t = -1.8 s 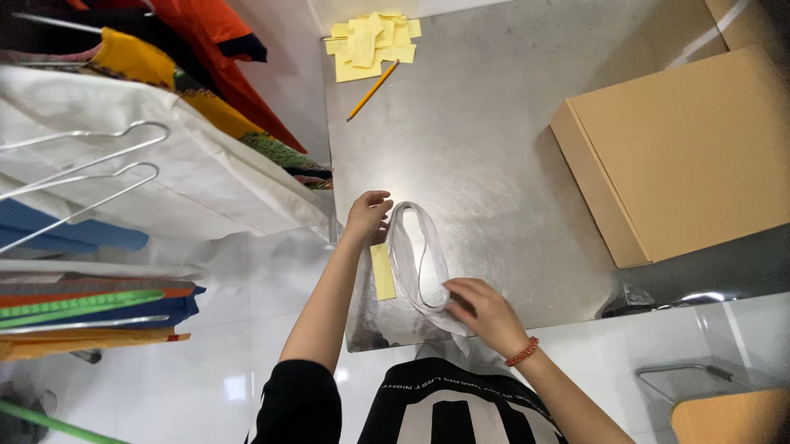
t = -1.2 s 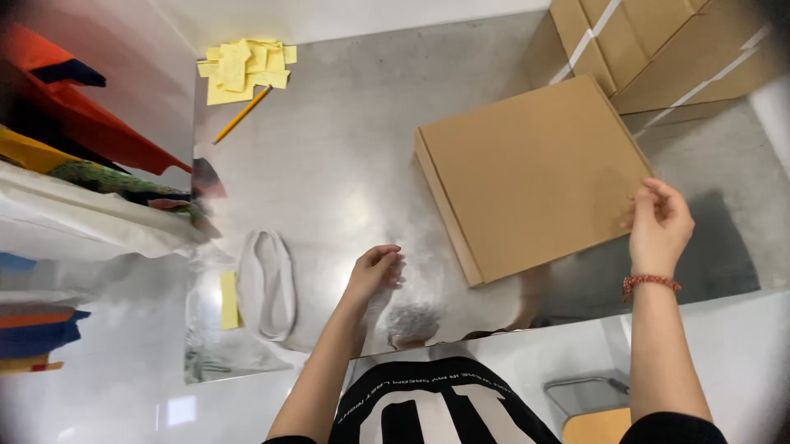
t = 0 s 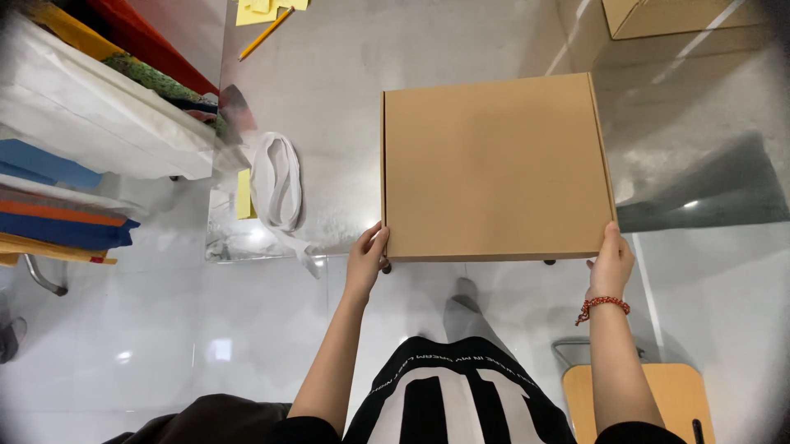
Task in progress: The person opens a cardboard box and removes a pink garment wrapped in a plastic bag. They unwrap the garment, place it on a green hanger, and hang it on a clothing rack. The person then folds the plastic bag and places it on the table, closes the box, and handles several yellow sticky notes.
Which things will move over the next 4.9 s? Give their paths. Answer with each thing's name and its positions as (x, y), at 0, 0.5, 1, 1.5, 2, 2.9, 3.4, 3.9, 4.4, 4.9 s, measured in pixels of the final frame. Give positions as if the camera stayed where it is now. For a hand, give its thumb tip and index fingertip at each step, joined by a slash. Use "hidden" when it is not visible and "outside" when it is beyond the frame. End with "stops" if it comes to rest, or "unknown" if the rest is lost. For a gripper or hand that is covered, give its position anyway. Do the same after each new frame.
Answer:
flat cardboard box with hinged lid: (494, 169) (495, 198) (511, 191) (474, 64) (479, 41) (465, 67) stops
clear plastic zip bag: hidden hidden hidden (470, 135) (470, 135) (464, 120) (476, 81) (476, 118) (469, 172) (465, 175)
left hand: (390, 224)/(386, 222) (382, 253)/(372, 240) (379, 229)/(388, 217) (368, 157)/(362, 138) (386, 148)/(385, 123) (392, 123)/(390, 121) (384, 33)/(387, 33) (383, 55)/(366, 21) (377, 170)/(369, 153) (515, 282)/(507, 296)
right hand: (610, 220)/(603, 229) (600, 260)/(589, 277) (747, 247)/(726, 239) outside outside (536, 154)/(545, 109) (564, 64)/(596, 47) (570, 54)/(598, 44) (574, 208)/(561, 205) (556, 256)/(553, 269)

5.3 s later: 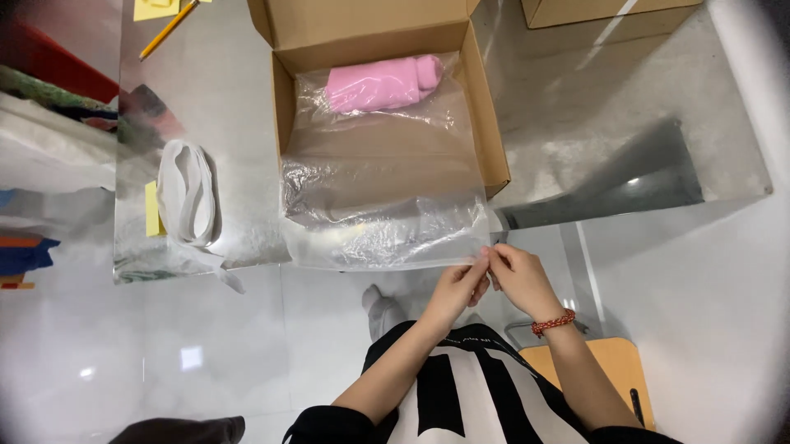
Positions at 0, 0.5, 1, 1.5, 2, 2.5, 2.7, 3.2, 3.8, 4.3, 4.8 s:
clear plastic zip bag: (385, 173) (387, 171) (401, 161) (408, 158) (422, 164) (419, 166) (420, 165) (421, 171) (443, 168) (422, 172) (429, 170)
pink lace-trimmed garment: (380, 84) (380, 84) (380, 84) (380, 84) (380, 84) (380, 84) (380, 84) (380, 84) (380, 84) (380, 84) (399, 93)
left hand: (484, 257)/(484, 281) (468, 249)/(465, 267) (311, 258)/(314, 279) (358, 252)/(294, 233) (384, 249)/(363, 227) (361, 268)/(358, 246) (350, 268)/(358, 253) (358, 246)/(354, 246) (355, 155)/(340, 167) (341, 201)/(321, 201) (268, 130)/(269, 135)
right hand: (488, 252)/(485, 272) (500, 234)/(498, 255) (540, 193)/(544, 215) (544, 182)/(547, 209) (573, 169)/(580, 197) (582, 170)/(588, 197) (580, 173)/(588, 203) (429, 268)/(424, 237) (437, 253)/(445, 250) (374, 142)/(375, 104) (396, 81)/(415, 114)

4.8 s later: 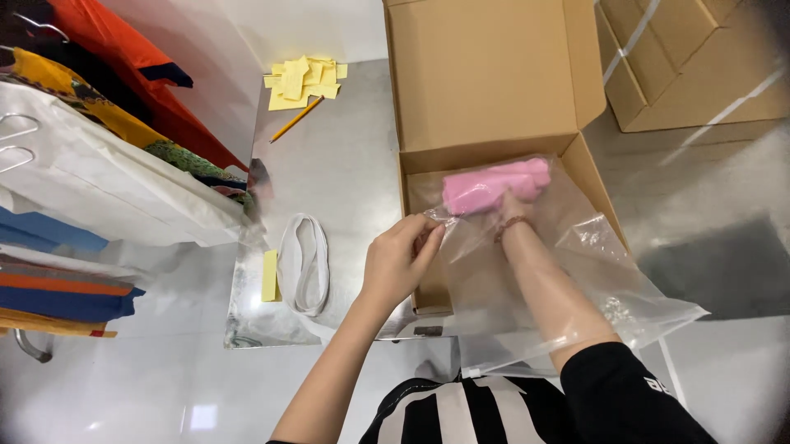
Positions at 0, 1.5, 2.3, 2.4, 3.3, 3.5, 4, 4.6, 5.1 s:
clear plastic zip bag: (543, 265) (586, 208) (466, 222) (459, 217) (414, 237) stops
pink lace-trimmed garment: (494, 186) (526, 157) (572, 234) (602, 252) (546, 296) (496, 350) outside outside outside
left hand: (441, 233)/(438, 236) (457, 176)/(455, 184) (321, 175)/(328, 182) (312, 177)/(322, 188) (539, 318)/(517, 266) (540, 410)/(458, 321) outside outside outside
right hand: (502, 179)/(510, 206) (530, 141)/(562, 112) (546, 225)/(542, 193) (595, 228)/(583, 201) (576, 287)/(594, 237) (536, 359)/(510, 305) outside outside outside

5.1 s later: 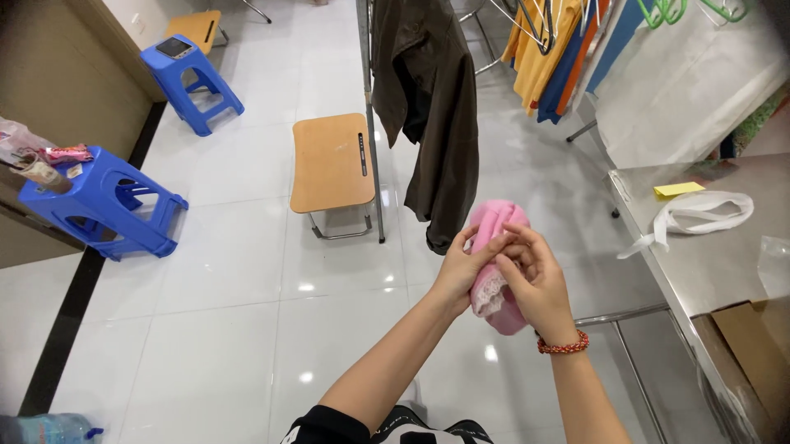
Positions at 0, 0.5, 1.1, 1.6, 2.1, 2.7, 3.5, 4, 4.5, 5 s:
pink lace-trimmed garment: (497, 271) (501, 248) (493, 272) (530, 222) (594, 194) (551, 162) (576, 110) (584, 68) (563, 25) (589, 36)
left hand: (508, 234)/(484, 226) (482, 220)/(489, 215) (472, 201)/(499, 231) (510, 232)/(511, 211) (539, 221)/(515, 213) (594, 121)/(598, 111) (593, 61)/(591, 52) (549, 22)/(545, 32) outside/(586, 2) outside/(610, 2)
right hand: (502, 258)/(509, 224) (523, 248)/(563, 208) (538, 208)/(527, 210) (576, 166)/(577, 164) (705, 103)/(708, 101) (570, 159)/(573, 127) (597, 128)/(593, 108) (634, 78)/(618, 74) outside outside

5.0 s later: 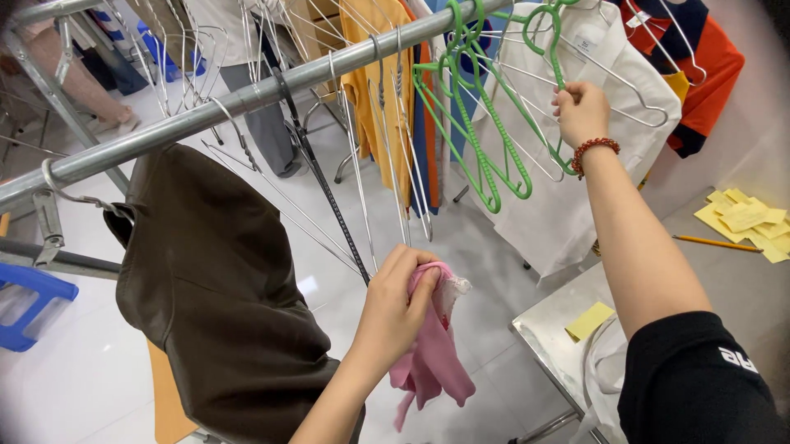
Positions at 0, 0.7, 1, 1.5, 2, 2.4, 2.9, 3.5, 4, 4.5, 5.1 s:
pink lace-trimmed garment: (432, 345) (478, 351) (483, 379) outside outside outside outside outside outside outside outside
green plastic hanger: (543, 80) (628, 225) (614, 285) (535, 344) (506, 338) (440, 367) outside outside outside outside outside
left hand: (431, 269)/(442, 273) (531, 305)/(531, 301) (534, 338)/(535, 336) (473, 413)/(464, 420) outside outside outside outside outside outside outside
right hand: (565, 93)/(554, 91) (678, 284)/(688, 257) (703, 336)/(675, 335) (638, 410)/(627, 419) outside outside outside outside outside outside outside

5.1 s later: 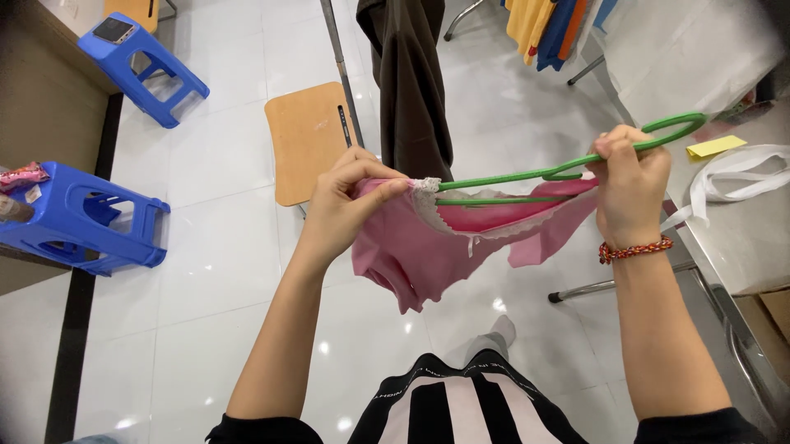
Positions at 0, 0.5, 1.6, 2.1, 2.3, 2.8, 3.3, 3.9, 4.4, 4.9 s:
pink lace-trimmed garment: (451, 241) (505, 231) (561, 257) (611, 225) (575, 187) (479, 26) (456, 17) stops
green plastic hanger: (555, 173) (555, 164) (580, 176) (600, 87) (542, 41) outside outside outside hidden hidden
left hand: (403, 183)/(406, 183) (419, 173)/(421, 174) (506, 157)/(512, 154) (559, 59)/(577, 34) (513, 20)/outside outside outside (688, 159)/(701, 166) outside outside
right hand: (607, 147)/(609, 165) (568, 123)/(575, 156) (710, 241)/(677, 228) (724, 188)/(696, 157) (633, 107)/(612, 85) outside outside (725, 293)/(716, 280) outside outside

